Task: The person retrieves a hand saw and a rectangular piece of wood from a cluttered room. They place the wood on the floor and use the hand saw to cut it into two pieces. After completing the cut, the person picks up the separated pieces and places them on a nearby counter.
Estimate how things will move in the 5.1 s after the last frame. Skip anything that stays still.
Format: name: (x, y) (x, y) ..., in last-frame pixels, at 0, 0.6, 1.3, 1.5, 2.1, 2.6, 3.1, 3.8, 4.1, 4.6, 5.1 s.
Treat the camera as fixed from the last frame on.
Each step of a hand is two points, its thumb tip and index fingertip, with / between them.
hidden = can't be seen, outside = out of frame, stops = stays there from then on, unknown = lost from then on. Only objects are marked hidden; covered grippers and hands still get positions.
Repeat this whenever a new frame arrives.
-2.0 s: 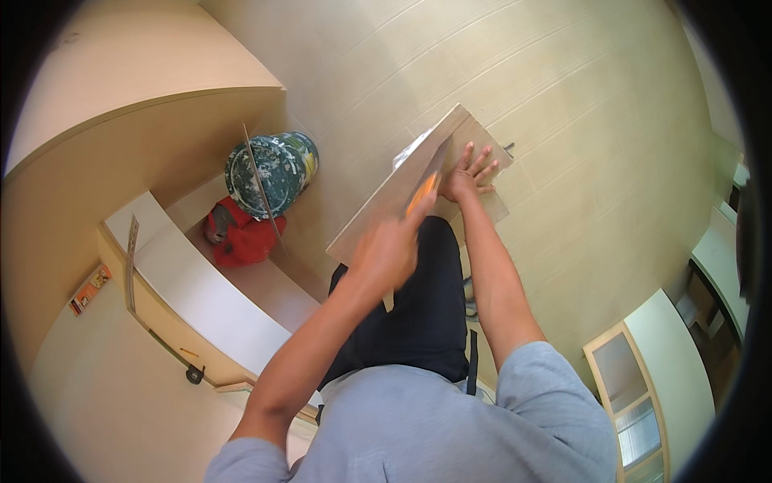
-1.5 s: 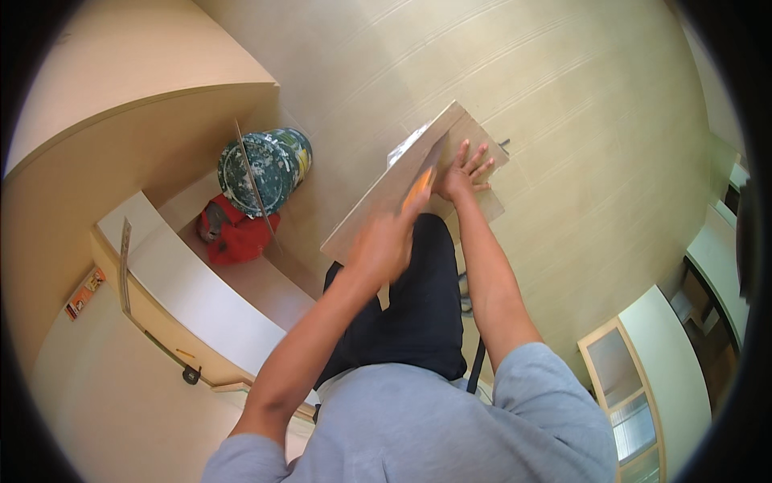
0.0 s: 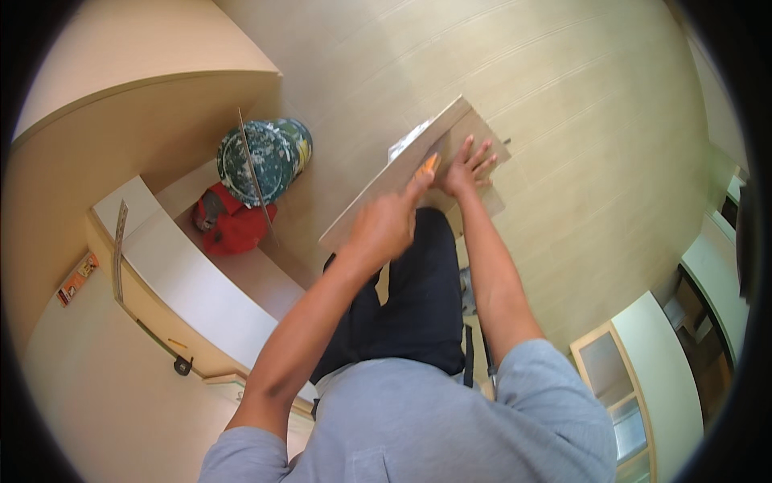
hand saw with orange handle: (431, 163) (415, 187) (375, 244) (416, 176) (417, 177) (412, 188) (420, 174) (416, 184) (383, 236) stops
left hand: (407, 221)/(425, 180) (388, 243)/(410, 205) (359, 288)/(379, 246) (387, 235)/(406, 196) (387, 235)/(406, 196) (388, 233)/(406, 200) (397, 220)/(417, 185) (385, 241)/(406, 202) (363, 278)/(388, 236) stops

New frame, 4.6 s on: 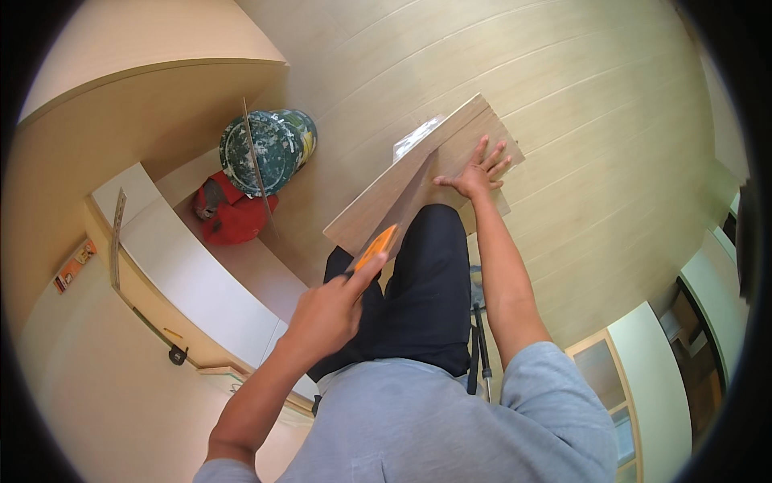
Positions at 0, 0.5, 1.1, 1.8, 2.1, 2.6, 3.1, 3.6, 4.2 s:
hand saw with orange handle: (385, 239) (388, 233) (384, 236) (430, 166) (381, 238) (380, 244) (393, 229) (417, 183) (417, 181)
left hand: (366, 279)/(388, 238) (368, 274)/(392, 234) (365, 273)/(386, 234) (400, 219)/(420, 181) (364, 274)/(385, 235) (360, 287)/(380, 244) (373, 277)/(395, 234) (395, 231)/(410, 192) (400, 224)/(417, 187)

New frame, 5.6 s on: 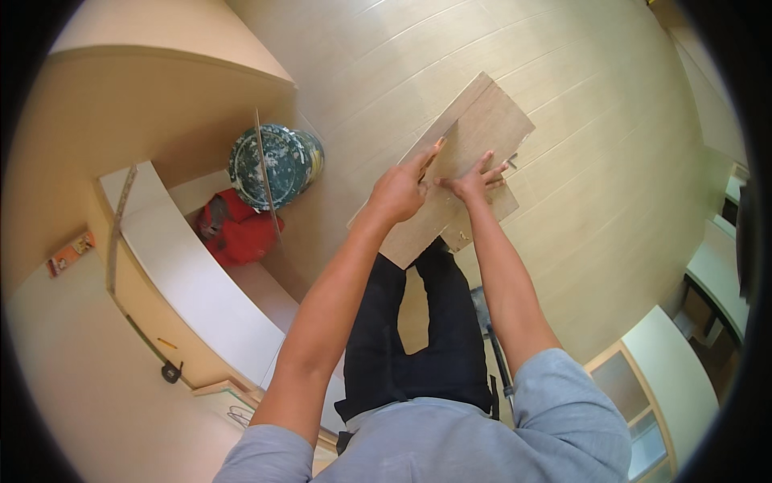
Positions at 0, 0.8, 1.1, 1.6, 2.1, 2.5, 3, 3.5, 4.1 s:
hand saw with orange handle: (438, 145) (430, 157) (405, 196) (387, 209) (400, 205) (419, 187) (421, 175) (418, 178) (399, 213)
left hand: (423, 187)/(431, 149) (426, 194)/(426, 153) (398, 245)/(408, 193) (378, 260)/(392, 205) (389, 252)/(403, 199) (397, 243)/(409, 193) (403, 228)/(420, 178) (396, 235)/(411, 191) (386, 265)/(399, 212)
right hand: (439, 180)/(492, 153) (421, 189)/(471, 142) (420, 191)/(469, 146) (420, 193)/(468, 145) (421, 193)/(468, 145) (425, 190)/(472, 142) stops

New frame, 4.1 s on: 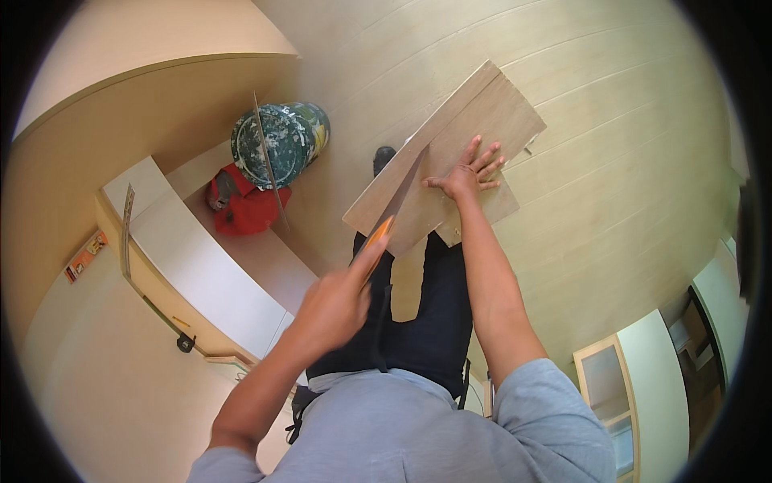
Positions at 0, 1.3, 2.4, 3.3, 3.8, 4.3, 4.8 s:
hand saw with orange handle: (384, 228) (396, 197) (406, 183) (370, 235) (369, 234) (369, 238) (402, 179)
left hand: (368, 278)/(383, 228) (376, 253)/(390, 210) (377, 246)/(392, 207) (353, 281)/(368, 235) (349, 279)/(370, 233) (352, 282)/(371, 239) (384, 230)/(396, 188)

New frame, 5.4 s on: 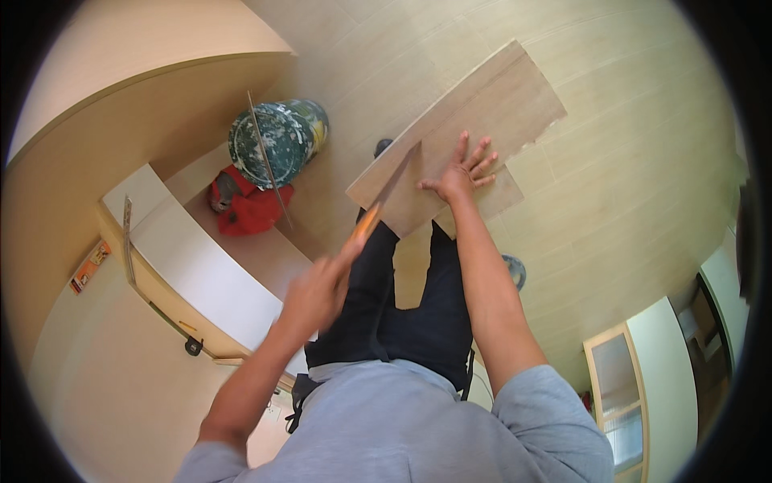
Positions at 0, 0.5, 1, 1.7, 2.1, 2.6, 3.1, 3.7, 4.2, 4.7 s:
hand saw with orange handle: (372, 215) (362, 232) (397, 177) (410, 173) (410, 174) (407, 180) (395, 188) (372, 231) (368, 238) (368, 239)
thin plywood board: (460, 138) (459, 138) (462, 135) (474, 127) stops
left hand: (351, 268)/(365, 228) (339, 280)/(355, 245) (377, 226)/(392, 193) (389, 237)/(403, 195) (380, 236)/(397, 197) (395, 220)/(409, 183) (367, 250)/(380, 213) (358, 280)/(372, 229) (350, 288)/(370, 238) (353, 287)/(370, 240)

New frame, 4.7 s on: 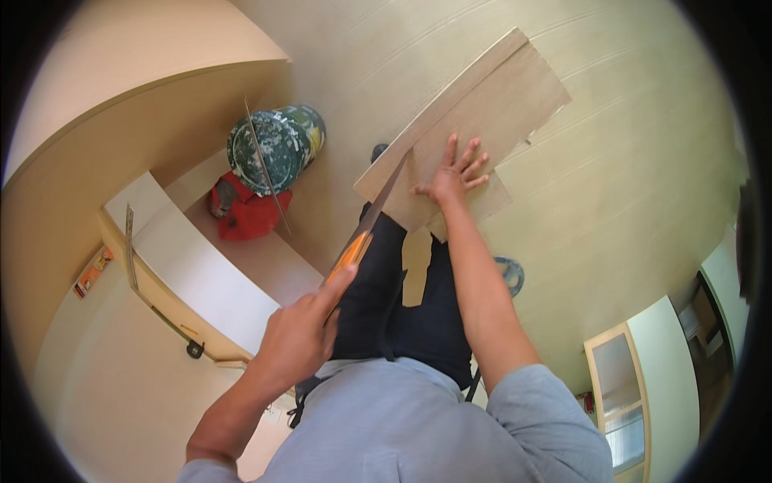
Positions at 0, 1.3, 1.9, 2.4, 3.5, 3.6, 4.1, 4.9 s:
hand saw with orange handle: (359, 245) (350, 253) (389, 192) (373, 200) (392, 177) (394, 177) (359, 224) (387, 178)
left hand: (346, 291)/(362, 246) (337, 294)/(352, 252) (362, 251)/(374, 212) (358, 248)/(372, 208) (378, 220)/(384, 186) (384, 222)/(390, 188) (338, 267)/(352, 230) (365, 217)/(379, 186)

